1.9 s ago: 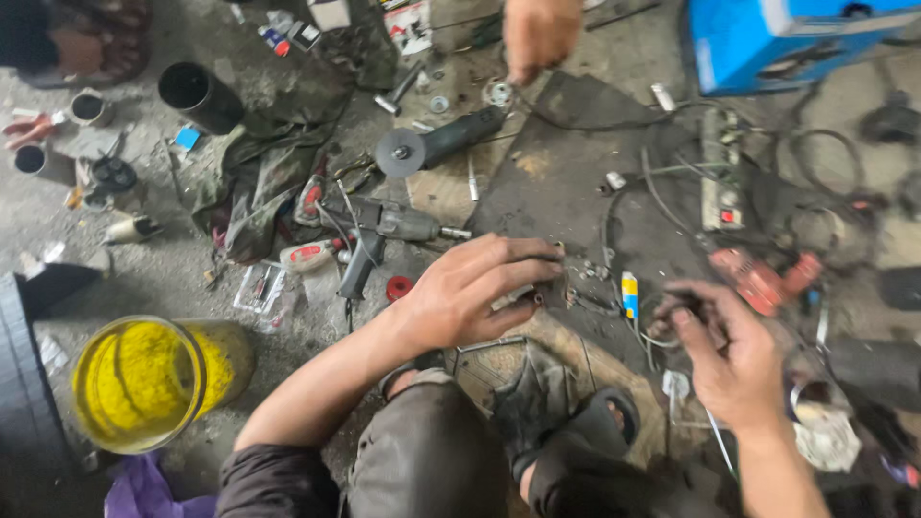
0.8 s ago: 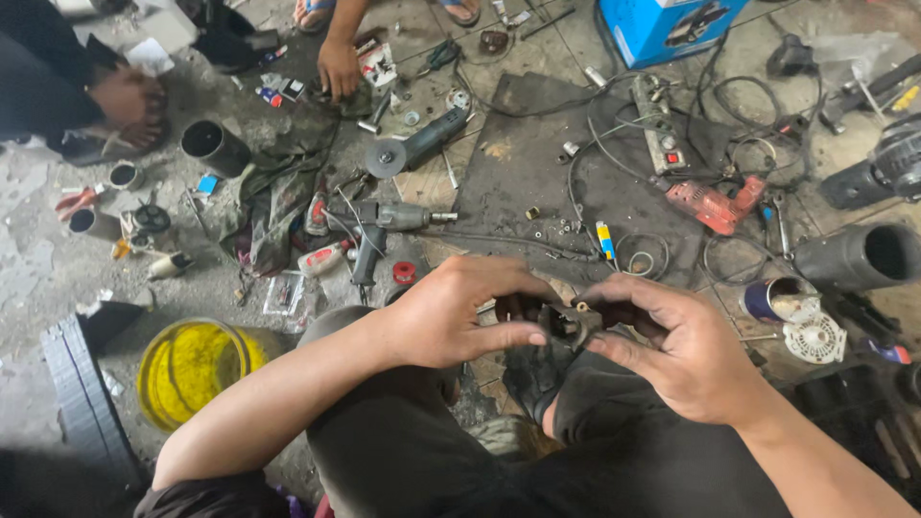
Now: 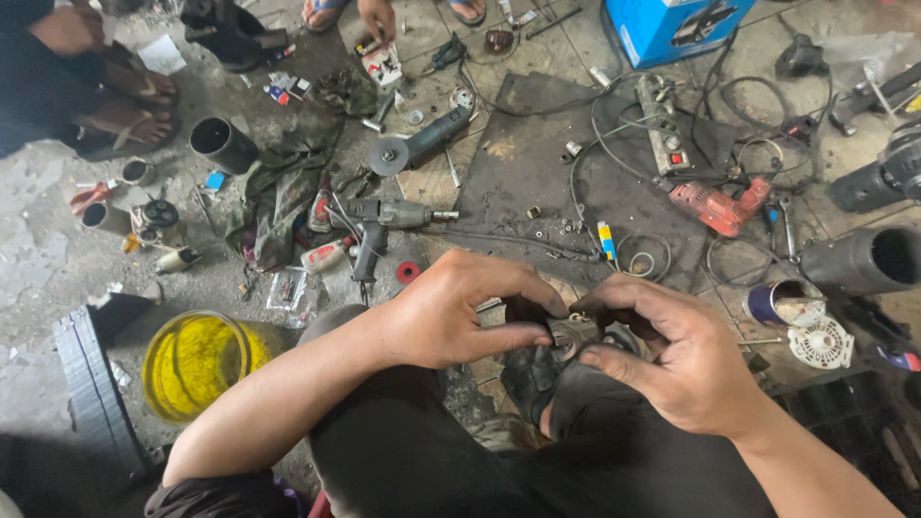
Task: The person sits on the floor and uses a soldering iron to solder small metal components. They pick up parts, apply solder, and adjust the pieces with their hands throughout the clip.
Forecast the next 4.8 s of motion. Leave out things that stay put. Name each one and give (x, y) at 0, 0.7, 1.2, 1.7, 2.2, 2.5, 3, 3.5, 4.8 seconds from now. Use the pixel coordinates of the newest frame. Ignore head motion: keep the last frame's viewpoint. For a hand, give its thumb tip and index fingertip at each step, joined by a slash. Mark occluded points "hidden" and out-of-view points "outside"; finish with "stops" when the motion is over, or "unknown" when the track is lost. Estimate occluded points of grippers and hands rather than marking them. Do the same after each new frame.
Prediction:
small metal brush holder: (573, 332) (673, 478) (634, 261) (517, 194) (519, 221) (533, 214) (540, 209) (543, 206) hidden
left hand: (538, 345)/(553, 308) (638, 477)/(669, 454) (604, 272)/(626, 235) (528, 204)/(522, 194) (524, 228)/(521, 218) (537, 222)/(534, 213) (546, 215)/(542, 208) (548, 211)/(546, 206) (616, 143)/(613, 142)
right hand: (587, 361)/(587, 312) (694, 513)/(706, 445) (651, 288)/(661, 239) (626, 196)/(630, 189) (629, 243)/(636, 241) (710, 238)/(720, 235) (728, 214)/(736, 214) (806, 178)/(816, 177) (852, 54)/(846, 60)

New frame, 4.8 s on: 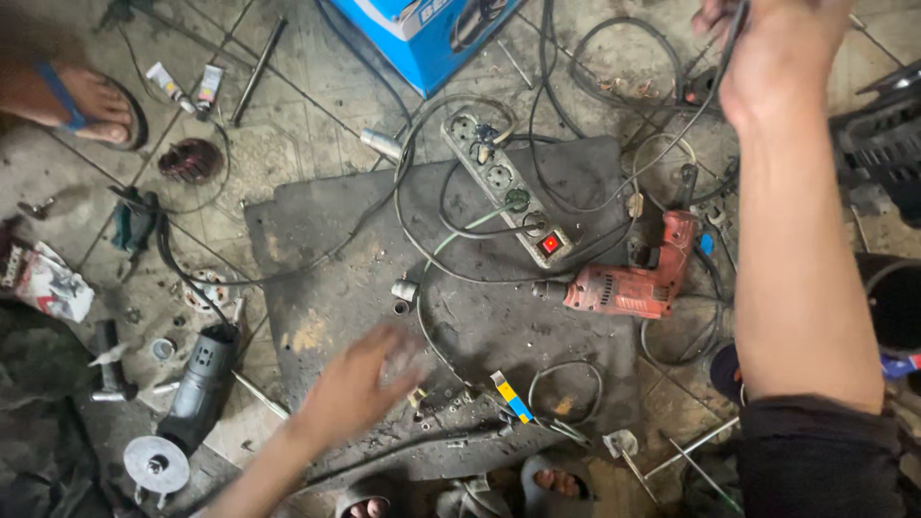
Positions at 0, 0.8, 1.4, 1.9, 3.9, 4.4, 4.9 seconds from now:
blue-handled soldering iron: hidden hidden (740, 344) hidden hidden hidden (667, 415)
left hand: (417, 377)/(415, 348) (573, 162)/(581, 141) (532, 481)/(543, 419) outside outside/(410, 488) outside/(403, 498) outside/(399, 503)
right hand: outside (623, 213)/(572, 216) (770, 303)/(730, 284) outside unknown

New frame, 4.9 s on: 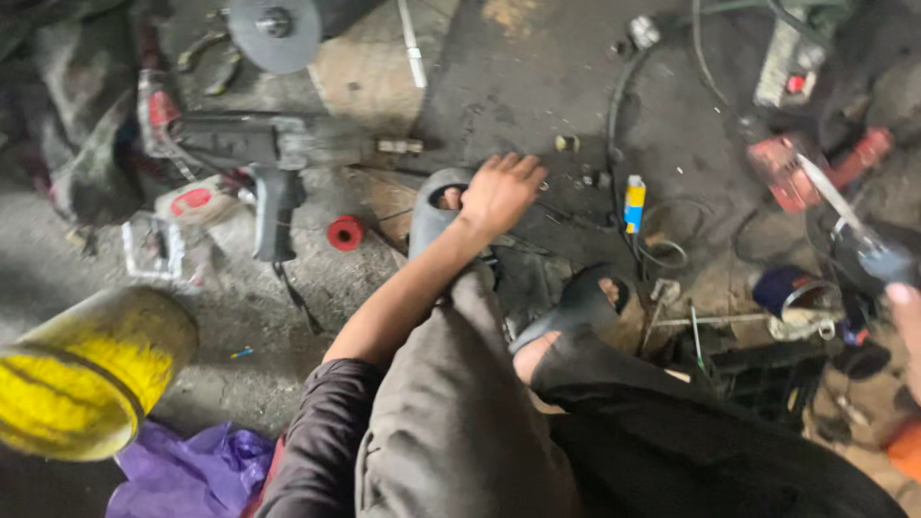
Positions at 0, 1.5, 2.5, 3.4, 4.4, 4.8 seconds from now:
small metal brush holder: hidden (538, 163) (547, 171) (544, 182) (547, 188) (547, 189)
blue-handled soldering iron: (878, 256) (880, 253) (871, 258) (866, 261) (893, 248) (818, 256)
left hand: (532, 197)/(537, 178) (537, 166)/(539, 153) (547, 184)/(549, 157) (543, 198)/(548, 169) (536, 211)/(547, 182) (540, 209)/(549, 183)
right hand: (907, 306)/(909, 297) (898, 296)/(918, 282) (895, 299)/(910, 287) (890, 303)/(903, 290) (898, 292)/(904, 293) (838, 283)/(849, 275)

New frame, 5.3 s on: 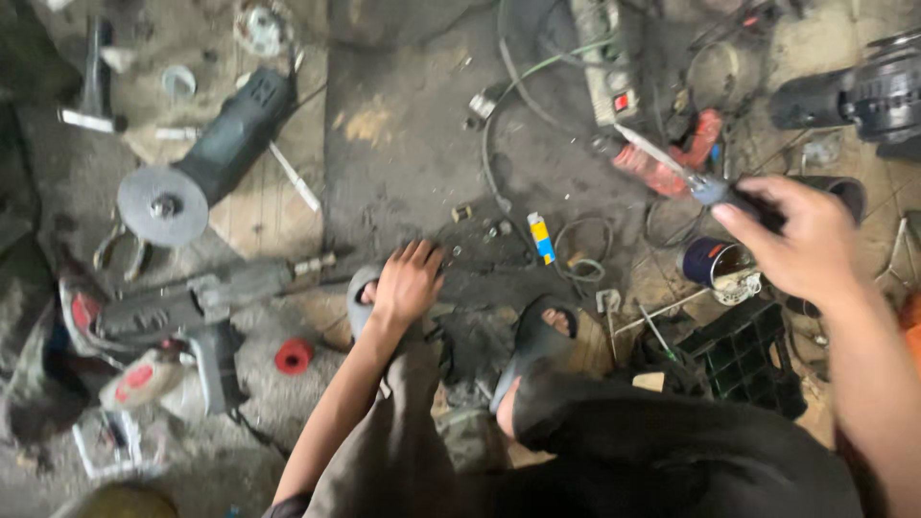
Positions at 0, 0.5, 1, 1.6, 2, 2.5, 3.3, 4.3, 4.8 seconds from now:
small metal brush holder: (443, 256) (450, 261) (453, 267) (459, 263) (440, 266) (407, 256) outside (402, 242) (418, 239)
small square brass-edged cover: (462, 213) (462, 213) (462, 213) (462, 213) (462, 213) (524, 245) (801, 389) (490, 211) (478, 233)
blue-handled soldering iron: (711, 191) (751, 48) (732, 13) outside (707, 36) (707, 36) (707, 36) (707, 36) (728, 14)
left hand: (444, 281)/(445, 249) (448, 279)/(451, 241) (456, 283)/(456, 246) (463, 280)/(461, 245) (446, 285)/(444, 259) (425, 266)/(406, 241) outside (419, 263)/(403, 224) (415, 253)/(415, 224)
right hand: (723, 213)/(745, 193) (732, 63)/(727, 75) (718, 29)/(745, 17) (710, 28)/(755, 12) (696, 52)/(731, 34) (460, 243)/(448, 225) outside (514, 234)/(519, 215) (712, 33)/(740, 25)

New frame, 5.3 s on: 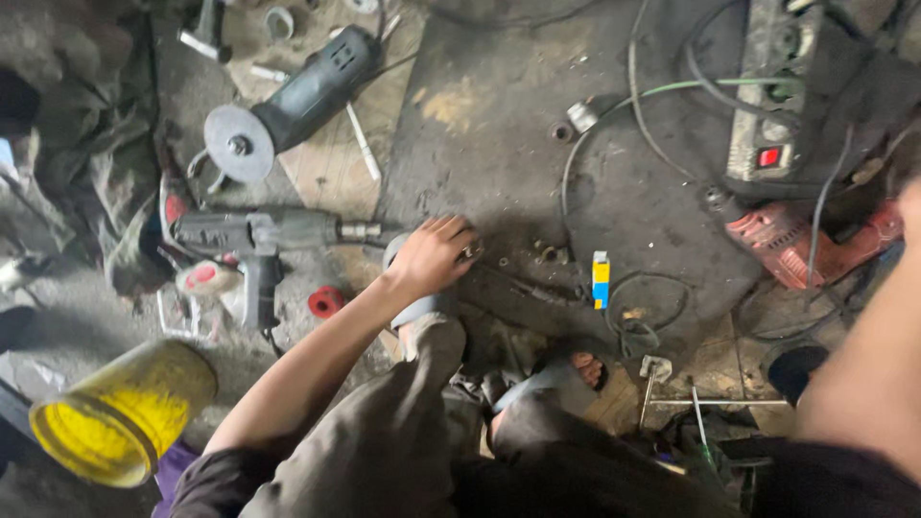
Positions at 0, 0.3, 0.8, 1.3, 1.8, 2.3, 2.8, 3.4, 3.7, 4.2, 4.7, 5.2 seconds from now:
small metal brush holder: (469, 250) (476, 255) (489, 251) (451, 283) (401, 328) (422, 296) (431, 268) (429, 284) (439, 288) (444, 284) stops
blue-handled soldering iron: (910, 252) (878, 323) (838, 384) (755, 326) (671, 348) (645, 402) (704, 400) (543, 315) (537, 285) (537, 300) (524, 314) (517, 316)
left hand: (471, 263)/(476, 238) (474, 270)/(479, 243) (481, 265)/(482, 236) (445, 304)/(443, 271) (394, 352)/(390, 312) (429, 315)/(431, 278) (429, 286)/(432, 259) (422, 297)/(429, 269) (431, 301)/(438, 273) (433, 299)/(438, 272) (433, 296)/(438, 270) (433, 296)/(438, 261)
right hand: (895, 163)/(901, 163) (895, 283)/(871, 278) (836, 410)/(812, 413) (751, 352)/(748, 356) (674, 374)/(676, 351) (660, 439)/(686, 402) (706, 445)/(744, 425) (553, 337)/(562, 308) (541, 306)/(554, 288) (540, 323)/(554, 305) (527, 338)/(539, 321) (522, 338)/(532, 321)

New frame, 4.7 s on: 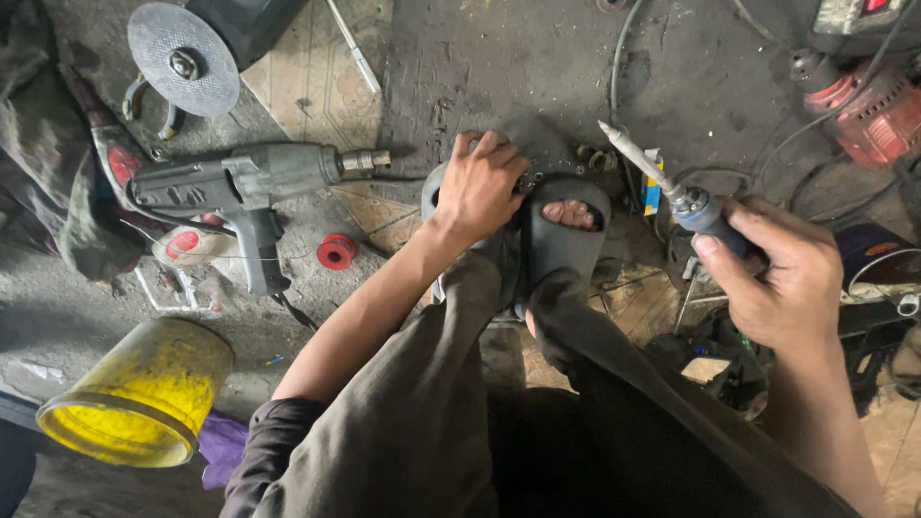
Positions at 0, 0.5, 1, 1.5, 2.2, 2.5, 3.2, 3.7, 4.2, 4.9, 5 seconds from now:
blue-handled soldering iron: (696, 210) (682, 214) (699, 214) (756, 200) (719, 171) (666, 213) (630, 212) stops
red spool of solder wire: (337, 252) (337, 252) (337, 252) (337, 252) (337, 252) (338, 275) (352, 217) (347, 217) stops
left hand: (518, 200)/(521, 168) (520, 201)/(524, 156) (440, 227)/(430, 193) (306, 322)/(296, 311) (124, 262)/(154, 250) (270, 258)/(279, 244) (503, 226)/(505, 213) stops
right hand: (701, 240)/(715, 217) (691, 240)/(700, 218) (703, 242)/(715, 215) (755, 236)/(749, 247) (719, 214)/(723, 208) (684, 234)/(697, 206) (653, 228)/(652, 200) stops

